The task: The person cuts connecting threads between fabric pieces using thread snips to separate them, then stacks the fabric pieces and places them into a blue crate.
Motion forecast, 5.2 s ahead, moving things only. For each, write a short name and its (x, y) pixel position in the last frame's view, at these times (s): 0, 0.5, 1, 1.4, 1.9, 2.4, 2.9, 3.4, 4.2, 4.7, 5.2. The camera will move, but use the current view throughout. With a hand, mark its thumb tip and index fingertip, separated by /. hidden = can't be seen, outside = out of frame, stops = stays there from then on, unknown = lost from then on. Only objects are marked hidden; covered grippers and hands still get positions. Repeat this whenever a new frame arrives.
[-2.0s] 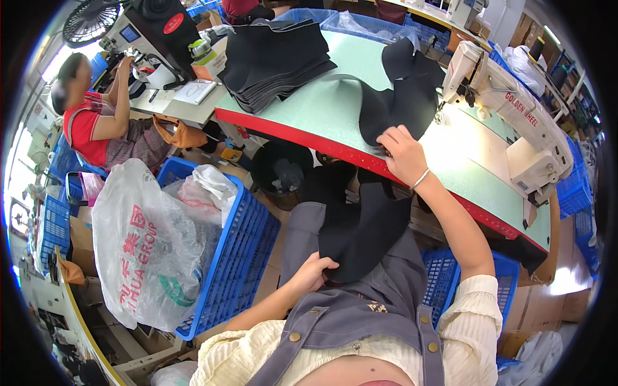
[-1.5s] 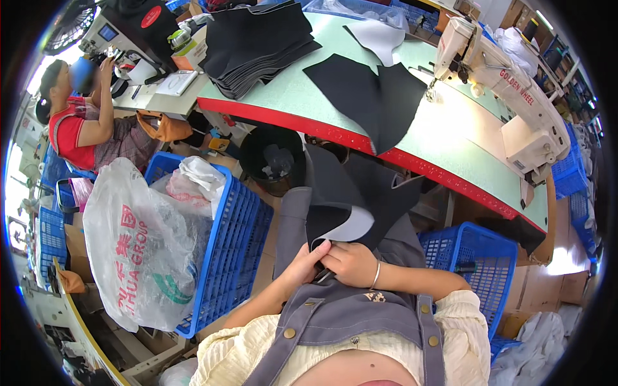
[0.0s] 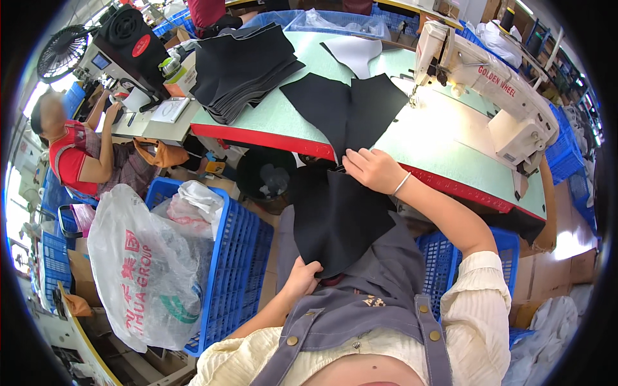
stack of black fabric pieces: (338, 222) (334, 218) (339, 217) (334, 213) (337, 223) (339, 223) (339, 223) (340, 219) (343, 220) (352, 231) (337, 227)
black thread snips: (341, 169) (329, 165) (352, 154) (337, 271) (377, 174) (361, 174) (359, 158) (356, 144) (347, 126) (335, 278) (339, 277)
black and grey fabric piece: (346, 109) (346, 109) (318, 113) (304, 223) hidden hidden hidden hidden hidden hidden hidden
black and grey fabric piece: (354, 54) (354, 54) (354, 54) (354, 54) (354, 54) (354, 54) (354, 54) (340, 93) (341, 92) (334, 217) (337, 216)
left hand: (321, 266)/(323, 246) (322, 264)/(324, 247) (336, 259)/(340, 240) (326, 244)/(343, 245) (326, 264)/(328, 247) (323, 265)/(325, 251) (321, 264)/(323, 250) (320, 265)/(323, 247) (320, 253)/(325, 243) (307, 243)/(331, 249) (321, 253)/(326, 246)
right hand: (356, 168)/(351, 159) (345, 165)/(340, 156) (352, 154)/(350, 147) (343, 267)/(332, 263) (376, 182)/(377, 168) (376, 173)/(371, 165) (372, 173)/(370, 167) (355, 134)/(347, 134) (356, 115)/(357, 114) (345, 271)/(342, 266) (342, 271)/(333, 268)

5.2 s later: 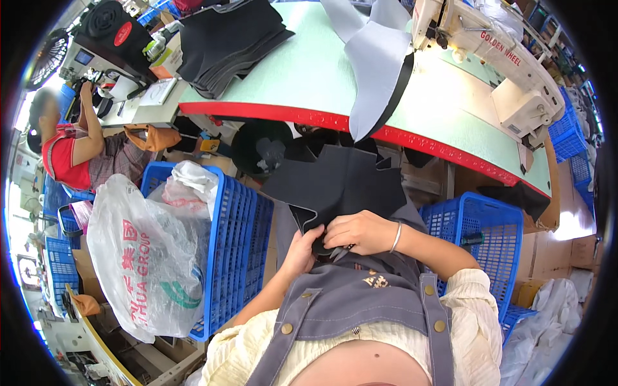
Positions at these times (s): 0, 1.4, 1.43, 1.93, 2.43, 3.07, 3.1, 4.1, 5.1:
black thread snips: (340, 253) (348, 144) (346, 144) (339, 132) (337, 252) (359, 136) (357, 134) (344, 111) (339, 251)
black and grey fabric piece: (379, 77) (379, 77) (379, 77) (381, 79) (345, 182) hidden hidden hidden hidden
black and grey fabric piece: (357, 17) (357, 17) (357, 17) (357, 17) (357, 17) (357, 17) (357, 17) (371, 69) (331, 164)
left hand: (321, 228)/(326, 221) (328, 239)/(331, 226) (329, 239)/(332, 225) (331, 236)/(333, 222) (315, 236)/(331, 220) (331, 233)/(330, 223) stops
right hand: (343, 246)/(334, 244) (363, 148)/(357, 136) (363, 148)/(356, 136) (347, 123)/(341, 116) (345, 248)/(333, 239) (375, 135)/(373, 128) (374, 135)/(371, 128) (355, 115)/(340, 106) (348, 240)/(338, 238)

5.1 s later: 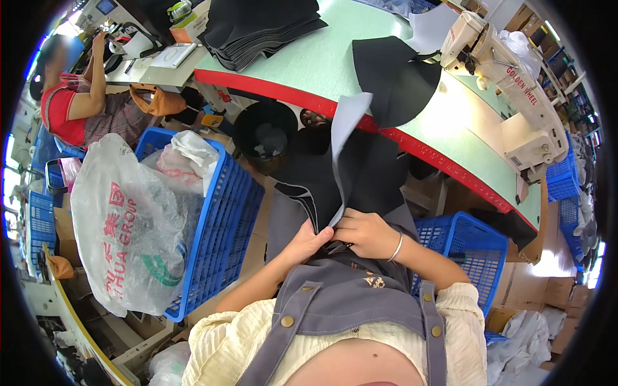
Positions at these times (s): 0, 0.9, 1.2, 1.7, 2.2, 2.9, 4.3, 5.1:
stack of black fabric pieces: (343, 188) (345, 190) (346, 189) (347, 190) (337, 195) (335, 191) (340, 189) (321, 177)
black thread snips: (337, 247) (382, 133) (372, 131) (375, 117) (331, 249) (365, 169) (347, 127) (341, 243)
black and grey fabric piece: (394, 79) (394, 79) (394, 79) (398, 75) (355, 169) hidden hidden hidden
black and grey fabric piece: (430, 29) (430, 29) (430, 29) (430, 29) (430, 29) (430, 29) (393, 89) (389, 159)
left hand: (329, 224)/(332, 212) (326, 236)/(327, 216) (326, 235)/(328, 216) (334, 225)/(333, 212) (329, 224)/(332, 216) (326, 236)/(327, 216) (333, 235)/(333, 212) (328, 216)/(337, 209)
right hand: (347, 237)/(338, 234) (395, 137)/(394, 128) (386, 135)/(383, 128) (378, 122)/(380, 116) (339, 246)/(335, 242) (360, 170)/(365, 153) (354, 133)/(355, 119) (349, 224)/(345, 221)

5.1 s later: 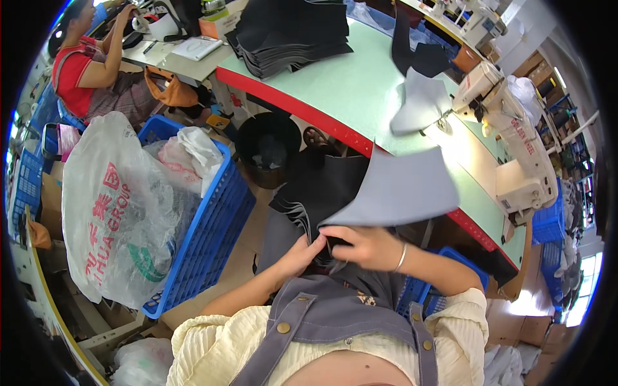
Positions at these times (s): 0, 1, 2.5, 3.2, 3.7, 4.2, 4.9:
stack of black fabric pieces: (323, 198) (339, 223) (339, 215) (340, 216) (321, 202) (336, 243) (339, 213)
black thread snips: (337, 263) (305, 216) (384, 149) (382, 139) (328, 272) (319, 219) (363, 159)
black and grey fabric piece: (421, 102) (421, 102) (416, 109) (418, 106) (392, 192) (347, 186) hidden
left hand: (326, 236)/(333, 230) (322, 252)/(323, 240) (316, 261)/(319, 247) (317, 260)/(320, 244) (317, 248)/(321, 238) (324, 255)/(326, 242) (326, 256)/(323, 241)
right hand: (347, 246)/(344, 243) (312, 209)/(307, 202) (385, 156)/(393, 149) (380, 139)/(388, 133) (343, 257)/(344, 253) (317, 229)/(315, 221) (376, 163)/(376, 151)

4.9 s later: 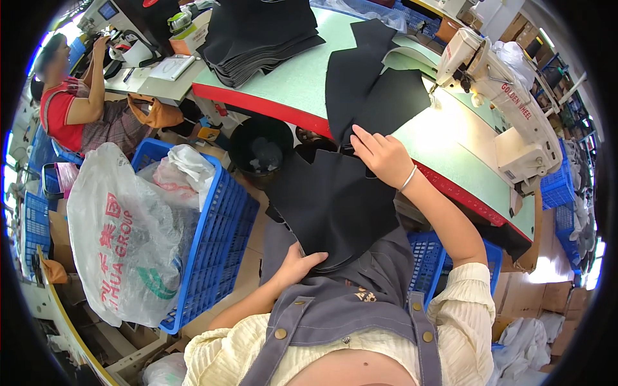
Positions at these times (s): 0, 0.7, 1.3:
black thread snips: (348, 150) (341, 145) (328, 263)
black and grey fabric piece: (372, 96) (372, 96) (342, 187)
right hand: (362, 151)/(360, 139) (355, 147)/(351, 136) (337, 247)/(326, 237)

